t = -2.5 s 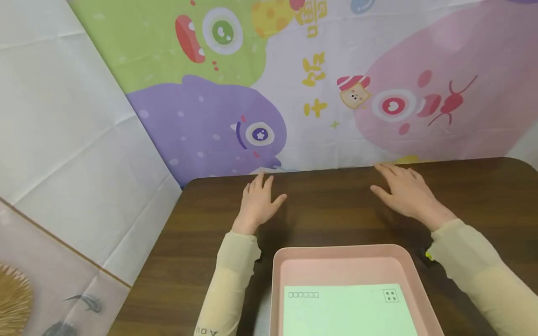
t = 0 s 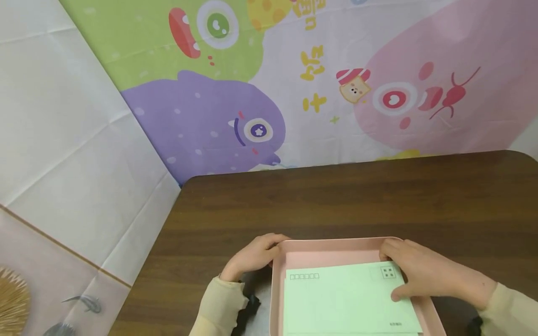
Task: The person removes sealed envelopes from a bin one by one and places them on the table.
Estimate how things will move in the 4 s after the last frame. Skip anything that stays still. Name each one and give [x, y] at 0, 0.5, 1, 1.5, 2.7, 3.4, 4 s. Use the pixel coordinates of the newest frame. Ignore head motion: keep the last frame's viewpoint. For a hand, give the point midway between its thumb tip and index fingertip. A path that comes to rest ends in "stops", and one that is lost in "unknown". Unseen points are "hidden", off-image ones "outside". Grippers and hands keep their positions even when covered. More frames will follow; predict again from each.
pink plastic tray: [355, 290] [352, 274] [351, 273] [351, 274] [347, 268] stops
pale green envelope: [348, 298] [344, 278] [343, 271] [340, 253] [339, 228] [335, 199] [335, 188]
left hand: [285, 241] [284, 230] [283, 233] [282, 236] [280, 231] stops
right hand: [378, 275] [371, 258] [369, 246] [374, 232] [373, 216] [370, 190] [367, 180]

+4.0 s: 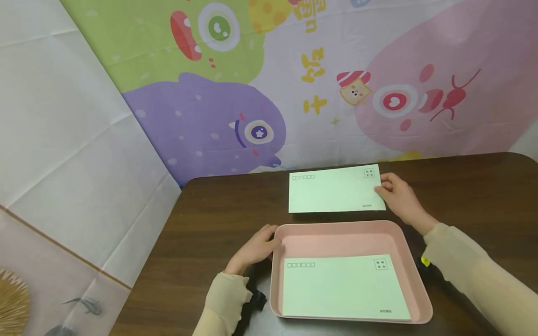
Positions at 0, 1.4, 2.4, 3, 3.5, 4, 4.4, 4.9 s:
right hand: [368, 182] [364, 181] [352, 184] [353, 183] [355, 184] [358, 192] [361, 206] [359, 235]

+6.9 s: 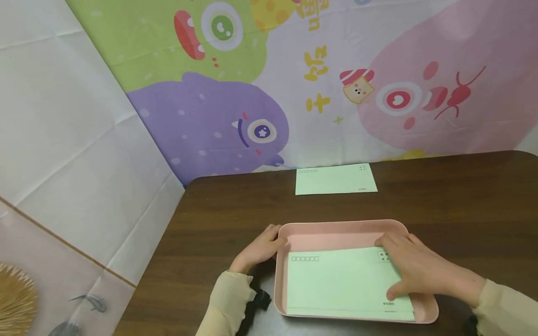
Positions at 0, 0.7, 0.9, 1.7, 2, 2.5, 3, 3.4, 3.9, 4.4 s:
pale green envelope: [346, 279] [346, 275] [345, 273] [344, 265] [344, 256] [345, 243] [341, 214] [338, 206] [338, 197] [339, 204]
right hand: [371, 267] [372, 255] [371, 252] [371, 235] [373, 229] [372, 216] [366, 195] [362, 187] [364, 180] [360, 186]

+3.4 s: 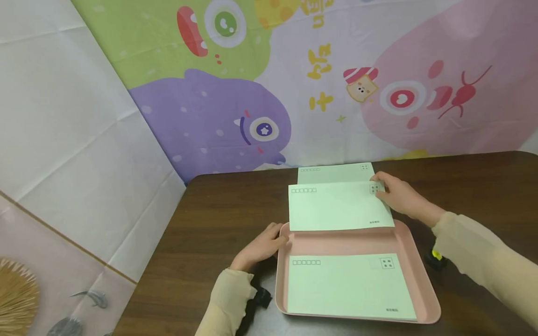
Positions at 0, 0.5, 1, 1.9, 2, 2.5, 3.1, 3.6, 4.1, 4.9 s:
right hand: [365, 186] [366, 179] [363, 186] [365, 194] [366, 193] [367, 192] [377, 201] [381, 230] [375, 262] [375, 269]

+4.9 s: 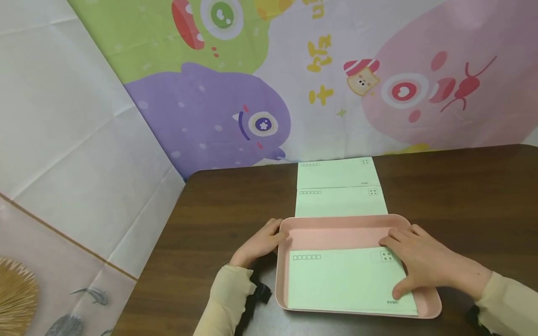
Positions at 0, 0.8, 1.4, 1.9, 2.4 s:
pale green envelope: [348, 280] [348, 274] [347, 268] [349, 254] [352, 242]
right hand: [376, 265] [379, 253] [384, 245] [381, 230] [391, 222]

